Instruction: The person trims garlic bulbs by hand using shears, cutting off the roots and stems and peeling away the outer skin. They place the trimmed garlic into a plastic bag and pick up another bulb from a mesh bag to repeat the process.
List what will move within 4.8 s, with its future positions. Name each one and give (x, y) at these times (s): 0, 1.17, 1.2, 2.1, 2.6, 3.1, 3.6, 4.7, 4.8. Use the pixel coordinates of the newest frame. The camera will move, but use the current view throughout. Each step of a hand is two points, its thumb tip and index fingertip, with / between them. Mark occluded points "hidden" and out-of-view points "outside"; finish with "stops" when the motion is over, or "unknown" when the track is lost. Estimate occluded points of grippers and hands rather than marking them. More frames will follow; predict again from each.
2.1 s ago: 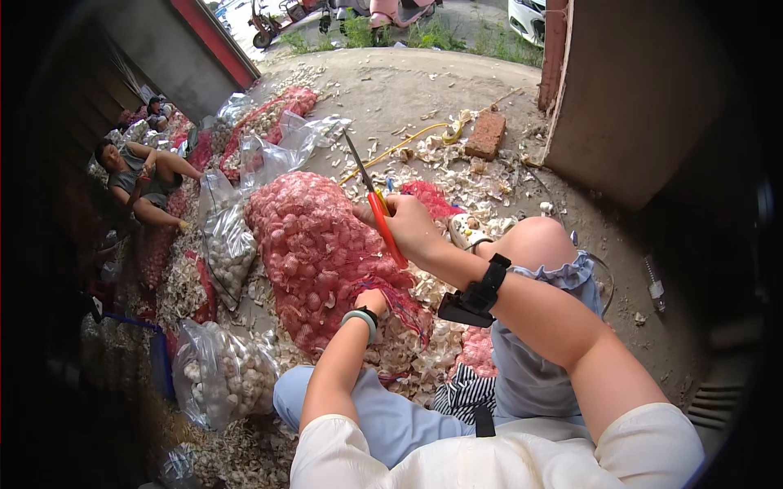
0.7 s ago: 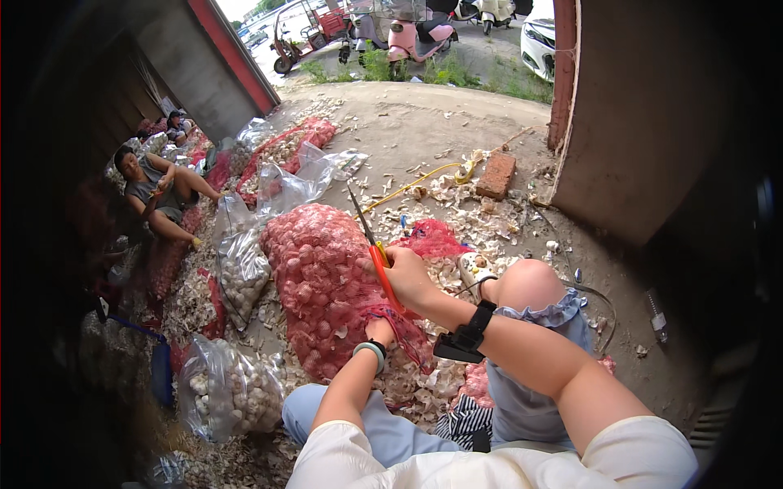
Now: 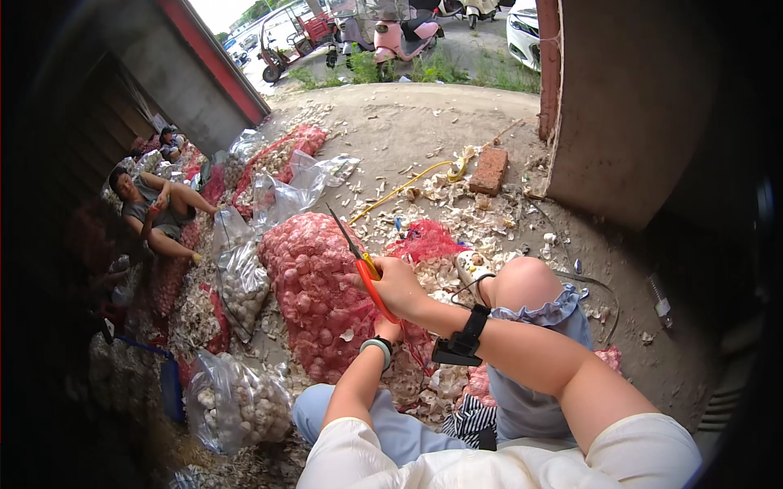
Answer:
red and yellow handled shears: (363, 264) (319, 347) (320, 346) (320, 320) (330, 321) (326, 333) (322, 305) (320, 334) (322, 335)
garlic bulb: hidden (267, 363) (270, 361) (315, 362) (314, 359) (312, 363) (309, 360) (271, 360) (271, 360)
left hand: (394, 313)/(392, 311) (249, 364)/(261, 354) (253, 362)/(264, 352) (308, 360)/(305, 343) (304, 355)/(305, 344) (301, 360)/(300, 350) (304, 357)/(299, 347) (259, 362)/(258, 350) (260, 362)/(256, 350)
right hand: (337, 281)/(363, 283) (326, 372)/(321, 337) (324, 371)/(322, 337) (313, 347)/(316, 333) (313, 342)/(321, 328) (312, 351)/(323, 340) (313, 331)/(317, 318) (320, 365)/(324, 322) (323, 364)/(327, 324)

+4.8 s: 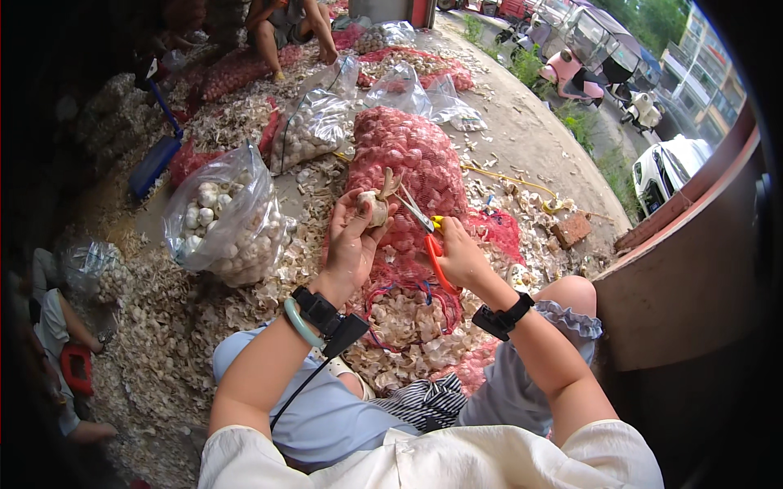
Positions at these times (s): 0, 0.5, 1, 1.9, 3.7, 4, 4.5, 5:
garlic bulb: (374, 210) (374, 209) (376, 211) (374, 210) (384, 205) (377, 198) (393, 204) (374, 203)
left hand: (366, 203)/(362, 189) (375, 208)/(363, 191) (361, 203)/(368, 199) (357, 204)/(372, 198) (377, 205)/(384, 196) (369, 202)/(366, 182) (389, 215)/(381, 186) (367, 194)/(369, 176)
right hand: (413, 255)/(438, 225) (415, 241)/(437, 255) (409, 255)/(437, 232) (422, 233)/(428, 265) (408, 243)/(436, 216) (407, 258)/(437, 230) (406, 248)/(426, 269) (413, 248)/(439, 220)

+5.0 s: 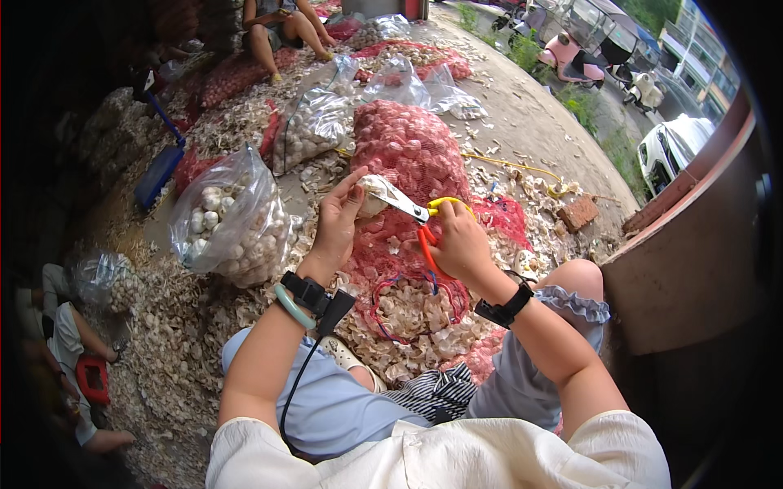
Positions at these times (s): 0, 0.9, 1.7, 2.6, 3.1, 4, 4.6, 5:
red and yellow handled shears: (425, 220) (407, 237) (427, 216) (425, 216) (427, 224) (426, 224) (423, 227) (430, 217)
left hand: (362, 187)/(365, 170) (362, 186)/(368, 178) (358, 194)/(361, 178) (371, 207)/(363, 178) (367, 212)/(366, 180) (368, 216)/(362, 188) (370, 212)/(361, 181) (355, 189)/(359, 178)
right hand: (412, 238)/(438, 209) (418, 225)/(407, 266) (419, 235)/(439, 205) (416, 239)/(442, 204) (427, 239)/(435, 213) (424, 242)/(435, 213) (424, 242)/(438, 226) (422, 241)/(444, 205)

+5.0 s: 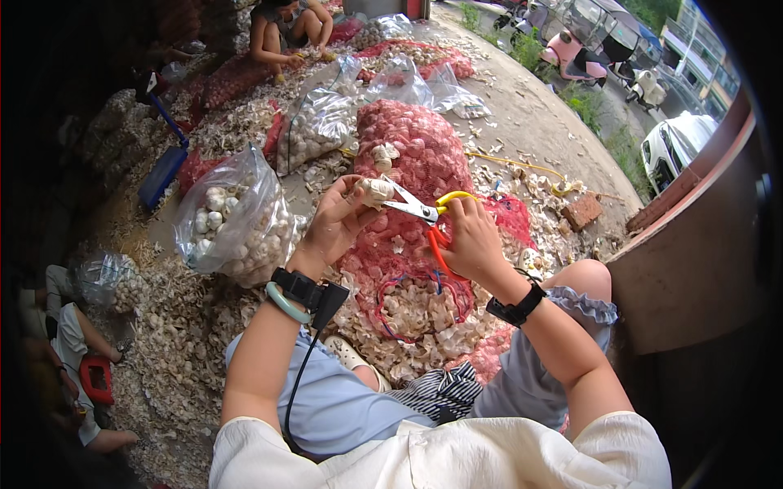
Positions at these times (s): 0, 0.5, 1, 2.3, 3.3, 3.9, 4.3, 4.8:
red and yellow handled shears: (434, 216) (435, 217) (430, 222) (427, 227) (426, 233) (428, 222) stops
left hand: (359, 189)/(363, 178) (350, 181)/(370, 185) (350, 182)/(372, 187) (367, 194)/(373, 186) (375, 199)/(377, 182) (364, 196)/(356, 175) (367, 198)/(364, 176) (371, 195)/(369, 176)
right hand: (426, 240)/(448, 204) (428, 233)/(444, 216) (426, 239)/(443, 216) (412, 250)/(441, 235) (426, 249)/(440, 236) (421, 241)/(440, 218) (421, 249)/(438, 222) (426, 246)/(440, 226)

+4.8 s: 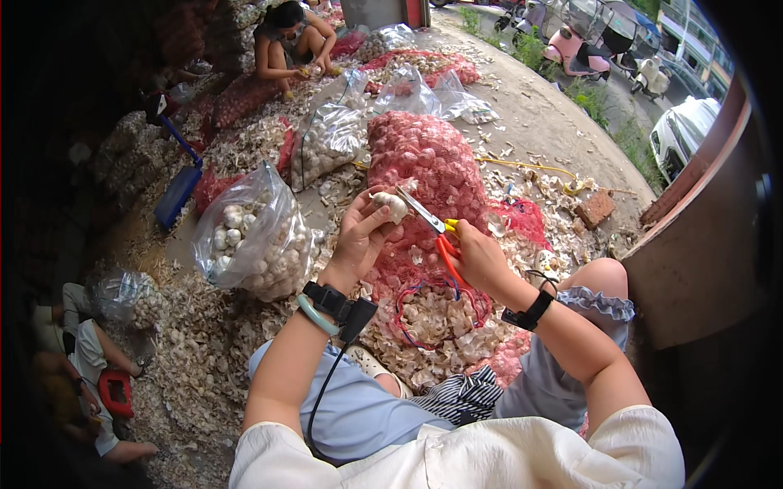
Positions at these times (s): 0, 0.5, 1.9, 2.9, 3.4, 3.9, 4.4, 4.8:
left hand: (387, 205)/(384, 187) (372, 199)/(385, 196) (390, 209)/(385, 196) (387, 212)/(377, 182) (388, 209)/(380, 185) (372, 200)/(384, 188) (362, 192)/(391, 198) (362, 192)/(386, 197)

